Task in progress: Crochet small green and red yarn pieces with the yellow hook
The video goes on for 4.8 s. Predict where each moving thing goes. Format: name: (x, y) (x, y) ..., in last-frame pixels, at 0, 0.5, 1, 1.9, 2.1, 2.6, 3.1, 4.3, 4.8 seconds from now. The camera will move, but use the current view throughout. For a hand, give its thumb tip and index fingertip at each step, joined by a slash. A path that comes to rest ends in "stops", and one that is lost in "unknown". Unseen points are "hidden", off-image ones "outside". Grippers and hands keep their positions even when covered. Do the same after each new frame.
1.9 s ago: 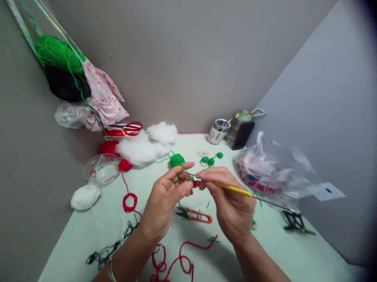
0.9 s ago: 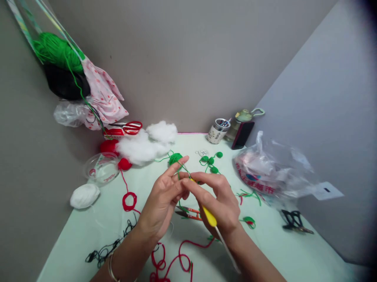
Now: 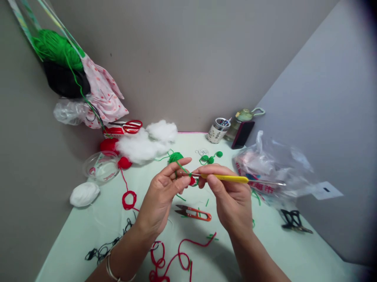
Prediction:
yellow crochet hook: (232, 179) (231, 189) (242, 179) (242, 181) (240, 181) (241, 180) (238, 181) (207, 210) (203, 212)
left hand: (192, 174)/(191, 158) (193, 175)/(191, 160) (189, 172)/(189, 167) (189, 173)/(187, 171) (190, 174)/(188, 172) (193, 176)/(195, 167) (191, 175)/(194, 167) (191, 174)/(189, 162) (192, 175)/(186, 159)
right hand: (207, 175)/(198, 172) (204, 178)/(195, 174) (219, 172)/(212, 169) (215, 176)/(207, 174) (213, 177)/(205, 175) (215, 174)/(206, 173) (210, 176)/(203, 174) (194, 186)/(182, 181) (194, 184)/(183, 178)

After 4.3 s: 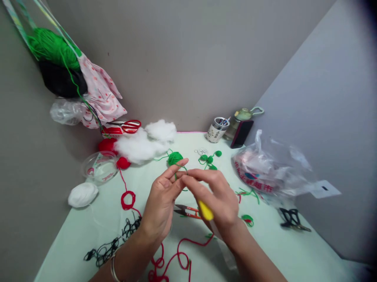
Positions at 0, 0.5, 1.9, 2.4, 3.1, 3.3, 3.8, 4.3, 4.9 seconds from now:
yellow crochet hook: (205, 209) (201, 212) (235, 176) (205, 208) (227, 179) (225, 187) (235, 169) (226, 186) (252, 174)
small red and green crochet piece: hidden hidden (186, 183) (190, 185) (196, 189) (187, 188) (184, 186) (188, 188) (195, 197)
left hand: (189, 173)/(187, 161) (190, 174)/(184, 158) (188, 173)/(188, 163) (193, 174)/(191, 162) (197, 179)/(196, 162) (191, 173)/(190, 163) (190, 174)/(190, 164) (192, 175)/(192, 165) (203, 186)/(201, 170)
right hand: (192, 185)/(179, 180) (192, 183)/(181, 178) (215, 172)/(206, 170) (193, 185)/(180, 177) (203, 174)/(195, 173) (197, 180)/(187, 177) (220, 167)/(210, 169) (204, 176)/(194, 171) (227, 163)/(220, 159)

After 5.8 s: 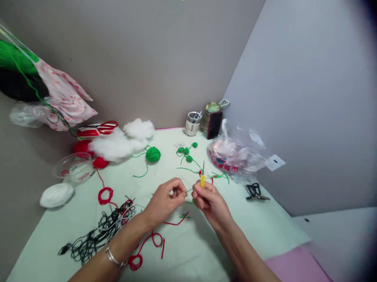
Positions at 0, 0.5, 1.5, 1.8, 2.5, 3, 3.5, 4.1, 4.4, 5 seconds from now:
yellow crochet hook: (203, 181) (229, 169) (181, 190) stops
small metal ring: hidden hidden hidden (171, 148) (164, 199) (167, 199) (167, 199) (168, 201) stops
left hand: (188, 195)/(185, 198) (163, 179)/(164, 182) (158, 196)/(161, 201) (160, 195)/(159, 200) (166, 199)/(166, 204) (168, 199)/(168, 205) (166, 198)/(168, 204) (168, 201)/(168, 208) (169, 203)/(169, 209) (170, 204)/(171, 209)
right hand: (194, 184)/(195, 197) (226, 171)/(222, 166) (167, 148)/(168, 142) (170, 148)/(169, 148) (162, 202)/(159, 192) (163, 206)/(160, 199) (161, 205)/(160, 201) (163, 210)/(163, 204) stops

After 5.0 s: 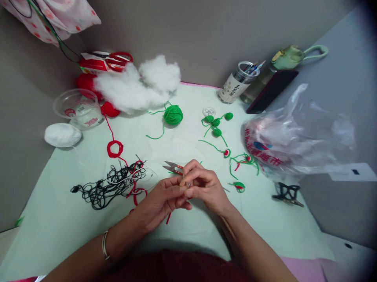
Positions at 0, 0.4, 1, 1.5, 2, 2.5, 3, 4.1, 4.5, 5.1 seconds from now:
orange thread snips: (176, 168) (176, 168) (176, 168) (176, 168) (176, 168) (176, 168) (179, 166) (199, 171) (189, 189) (189, 190)
small metal ring: (188, 185) (180, 175) (181, 176) (186, 185) (183, 187) (177, 171) (169, 169) (176, 173) (171, 167) (171, 169)
left hand: (191, 187)/(190, 190) (185, 176)/(177, 180) (185, 173)/(181, 176) (189, 185)/(188, 188) (191, 189)/(191, 189) (180, 174)/(171, 178) (174, 169)/(165, 171) (177, 169)/(174, 175) (170, 164)/(166, 167) (170, 169)/(170, 172)
right hand: (183, 194)/(183, 185) (180, 177)/(182, 176) (180, 178)/(180, 172) (180, 194)/(178, 183) (177, 194)/(177, 188) (205, 160)/(201, 162) (186, 170)/(179, 169) (197, 166)/(182, 171) (184, 176)/(172, 190) (183, 177)/(173, 192)

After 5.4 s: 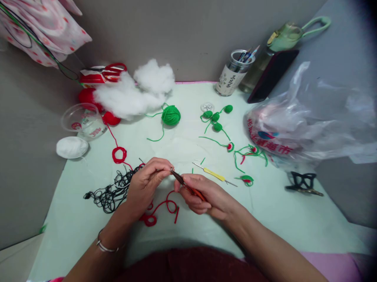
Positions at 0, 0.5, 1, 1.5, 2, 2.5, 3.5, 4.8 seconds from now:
orange thread snips: (188, 186) (179, 179) (180, 178) (190, 188) (190, 187) (191, 188) (181, 179) (195, 177)
small metal ring: (172, 169) (171, 173) (170, 174) (170, 170) (171, 170) (171, 172) (171, 174) (181, 179)
left hand: (168, 170)/(171, 174) (166, 170)/(171, 176) (168, 170)/(171, 177) (167, 169)/(169, 174) (168, 171)/(172, 174) (166, 173)/(173, 175) (168, 173)/(168, 179) (181, 177)/(179, 182)
right hand: (181, 176)/(178, 191) (179, 178)/(177, 190) (178, 182)/(177, 187) (182, 176)/(176, 194) (184, 176)/(178, 192) (183, 178)/(177, 195) (177, 183)/(176, 189) (179, 180)/(184, 184)

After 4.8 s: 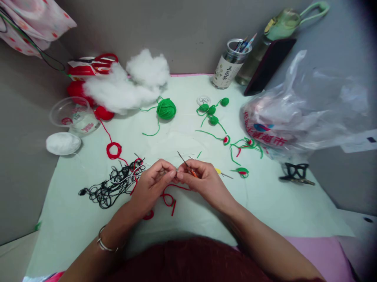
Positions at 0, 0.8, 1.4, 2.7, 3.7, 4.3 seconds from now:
orange thread snips: (190, 168) (191, 166) (190, 169) (191, 186) (190, 186) (178, 175)
small metal ring: (176, 172) (176, 170) (174, 170) (170, 168) (170, 170) (169, 171)
left hand: (177, 170)/(174, 176) (176, 171)/(172, 169) (175, 168)/(170, 169) (168, 167)/(165, 173) (169, 170)/(169, 173) (169, 170)/(169, 174)
right hand: (174, 173)/(179, 177) (177, 167)/(172, 172) (174, 173)/(177, 171) (178, 171)/(178, 187) stops

